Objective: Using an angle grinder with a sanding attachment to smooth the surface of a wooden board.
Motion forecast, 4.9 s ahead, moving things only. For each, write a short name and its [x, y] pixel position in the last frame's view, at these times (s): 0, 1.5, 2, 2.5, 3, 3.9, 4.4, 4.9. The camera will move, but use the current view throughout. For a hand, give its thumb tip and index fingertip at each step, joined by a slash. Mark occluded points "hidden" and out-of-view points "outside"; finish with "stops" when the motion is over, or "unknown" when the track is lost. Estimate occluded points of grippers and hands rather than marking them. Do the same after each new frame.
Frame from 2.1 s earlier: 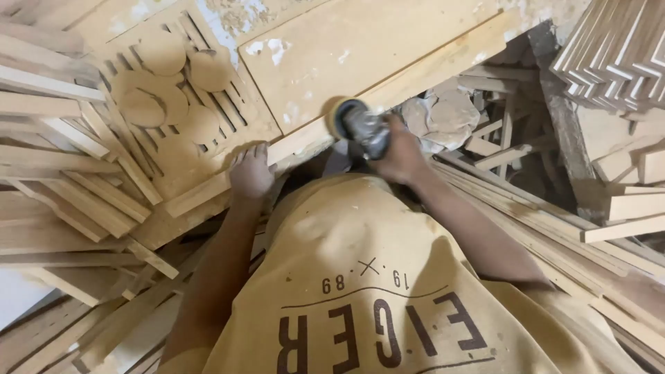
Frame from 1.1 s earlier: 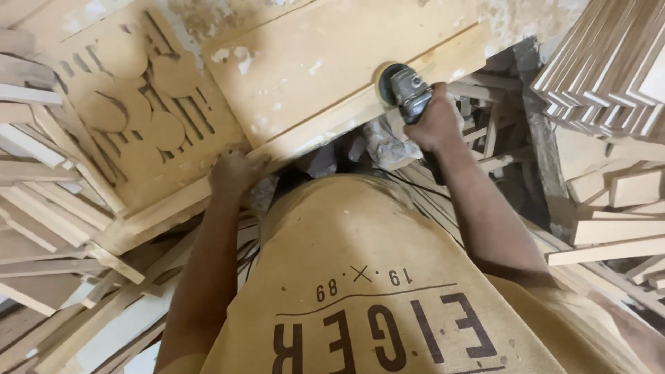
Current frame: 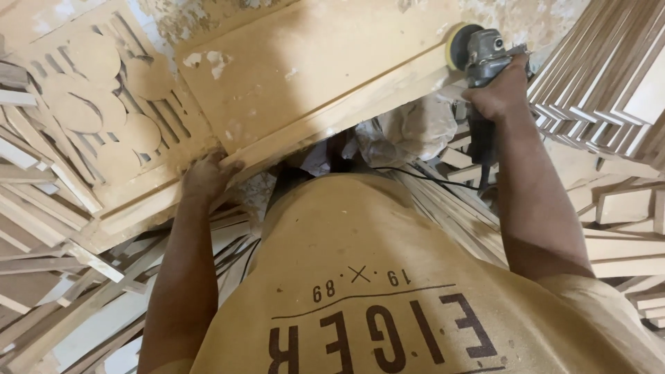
angle grinder with yellow sanding pad: [486, 71] [268, 165] [323, 144] [429, 95] [489, 70] [288, 167] [286, 158] [356, 125]
long pale wooden strip: [286, 138] [278, 143] [285, 138] [290, 133] [286, 137] [285, 140] [297, 130] [302, 129]
left hand: [243, 160]/[224, 154] [210, 174]/[200, 167] [210, 173]/[196, 170] [209, 172]/[195, 167] [208, 173]/[196, 171] [220, 174]/[201, 166] [237, 176]/[218, 161] [231, 178]/[220, 163]
right hand: [466, 99]/[502, 61] [285, 196]/[288, 151] [320, 172]/[340, 131] [420, 123]/[445, 92] [467, 98]/[507, 60] [292, 195]/[300, 144] [292, 189]/[298, 139] [359, 156]/[376, 111]

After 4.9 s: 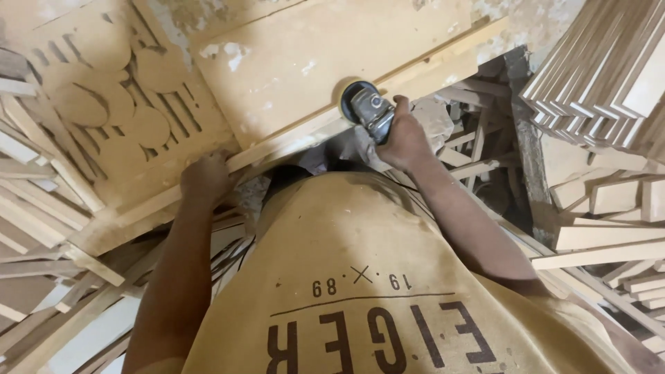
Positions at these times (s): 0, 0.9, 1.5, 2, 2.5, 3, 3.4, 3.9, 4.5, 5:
angle grinder with yellow sanding pad: [375, 116] [473, 76] [506, 55] [501, 55] [390, 109] [332, 132] [456, 83] [519, 52] [348, 134] [303, 143]
long pale wooden strip: [316, 123] [313, 123] [304, 129] [303, 129] [312, 123] [318, 124] [313, 124] [301, 127] [309, 131] [302, 130]
left hand: [244, 172]/[232, 157] [245, 172]/[232, 158] [243, 173]/[230, 161] [245, 170]/[230, 164] [244, 170]/[229, 158] [247, 168]/[233, 157] [245, 170]/[229, 159] [248, 168]/[230, 160] [251, 171]/[223, 154] [251, 173]/[218, 160]
right hand: [379, 147]/[394, 103] [461, 111]/[487, 68] [483, 84]/[520, 48] [480, 84]/[511, 48] [389, 142]/[410, 96] [347, 165]/[351, 110] [448, 117]/[471, 73] [494, 82]/[533, 53] [349, 168]/[362, 119] [317, 173]/[320, 130]

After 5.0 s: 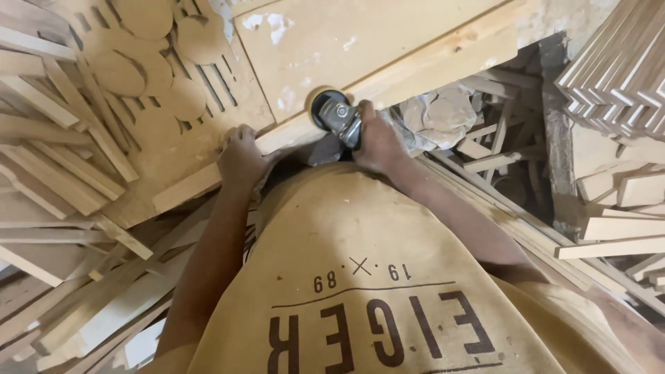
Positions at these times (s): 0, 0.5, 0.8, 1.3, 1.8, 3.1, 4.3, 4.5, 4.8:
angle grinder with yellow sanding pad: [342, 122] [431, 78] [476, 62] [539, 40] [544, 40] [349, 110] [535, 46] [481, 63] [391, 100]
left hand: [286, 152]/[254, 137] [298, 130]/[272, 126] [305, 121]/[273, 124] [302, 121]/[270, 124] [303, 121]/[272, 127] [263, 135]/[244, 132] [269, 131]/[246, 135] [266, 133]/[244, 136] [260, 144]/[247, 140]
right hand: [355, 152]/[360, 109] [425, 111]/[446, 73] [466, 91]/[490, 59] [517, 70]/[553, 33] [516, 69]/[556, 34] [355, 145]/[367, 99] [513, 80]/[561, 36] [470, 96]/[494, 60] [383, 132]/[408, 88]

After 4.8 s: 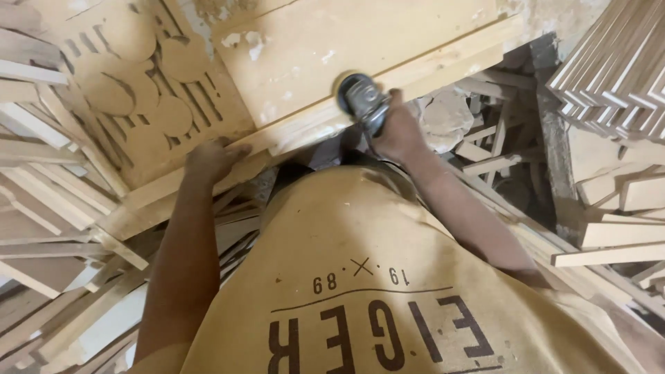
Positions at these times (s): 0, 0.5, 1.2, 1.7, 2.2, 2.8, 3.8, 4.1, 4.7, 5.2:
angle grinder with yellow sanding pad: [370, 109] [317, 143] [382, 113] [433, 94] [482, 75] [532, 58] [431, 100] [334, 133] [412, 103] [546, 59]
left hand: [245, 156]/[234, 151] [255, 160]/[234, 148] [258, 165]/[243, 149] [255, 168]/[241, 149] [257, 166]/[243, 149] [253, 168]/[244, 151] [252, 169]/[244, 150] [248, 151]/[244, 148] [245, 166]/[238, 155] [256, 163]/[234, 154]
right hand: [363, 142]/[388, 97] [323, 174]/[330, 130] [380, 145]/[402, 106] [430, 123]/[453, 85] [471, 106]/[501, 71] [503, 92]/[544, 52] [423, 132]/[453, 90] [342, 164]/[355, 116] [403, 140]/[430, 96] [517, 93]/[559, 55]

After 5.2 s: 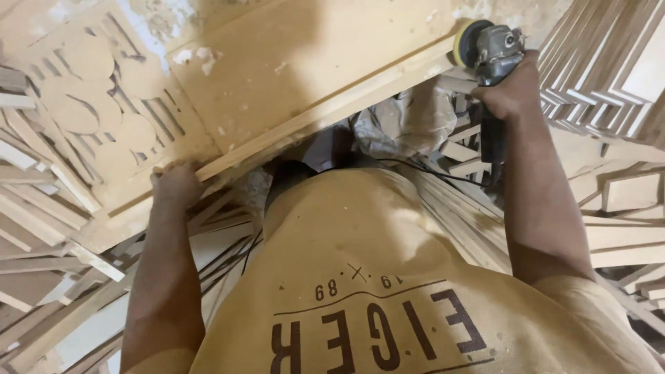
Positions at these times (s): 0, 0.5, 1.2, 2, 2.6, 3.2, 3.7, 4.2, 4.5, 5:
angle grinder with yellow sanding pad: [498, 62] [485, 130] [492, 121] [349, 112] [253, 182] [267, 186] [285, 175] [361, 150] [396, 166] [387, 246]
long pale wooden strip: [293, 128] [291, 125] [287, 76] outside [134, 320] [121, 295] [116, 291] hidden hidden hidden
left hand: [221, 176]/[201, 167] [302, 135]/[299, 115] [297, 59]/[303, 64] [126, 362]/[129, 365] [138, 308]/[142, 306] [120, 294]/[116, 295] [120, 297]/[114, 303] [257, 230]/[253, 225] [270, 204]/[256, 187] [272, 193]/[267, 188]
right hand: [471, 98]/[513, 58] [466, 145]/[496, 126] [466, 136]/[509, 113] [335, 138]/[351, 88] [254, 206]/[253, 164] [266, 212]/[271, 169] [282, 202]/[287, 157] [350, 180]/[368, 131] [379, 190]/[405, 153] [361, 250]/[400, 240]

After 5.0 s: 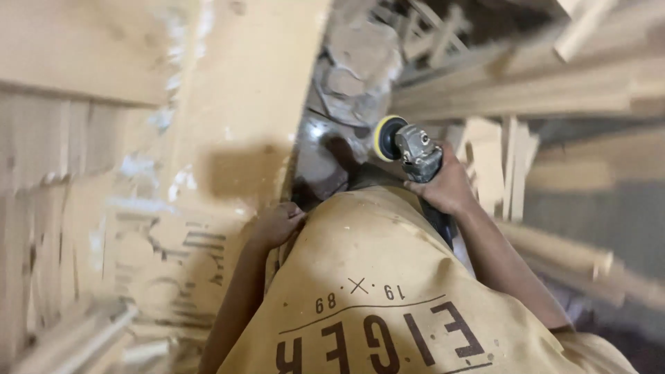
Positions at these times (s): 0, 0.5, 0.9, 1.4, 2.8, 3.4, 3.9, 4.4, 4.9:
angle grinder with yellow sanding pad: [420, 160] [439, 250] [463, 289] [487, 323] [465, 331] [462, 332] [466, 332] [472, 307] [443, 260]
wooden strip with small knots: hidden hidden hidden hidden [455, 186] [451, 180] [421, 165] [350, 154] [205, 160]
left hand: [308, 213]/[305, 214] [328, 226]/[331, 225] [372, 220]/[370, 214] [446, 234]/[446, 224] [442, 187]/[465, 166] [441, 179]/[465, 161] [420, 153]/[415, 147] [302, 134]/[298, 126] [97, 305]/[87, 301]
right hand: [404, 183]/[426, 146] [418, 263]/[449, 244] [442, 298]/[470, 289] [473, 328]/[494, 321] [452, 337]/[472, 333] [448, 340]/[471, 336] [452, 340]/[473, 336] [459, 318]/[479, 306] [430, 284]/[450, 251]

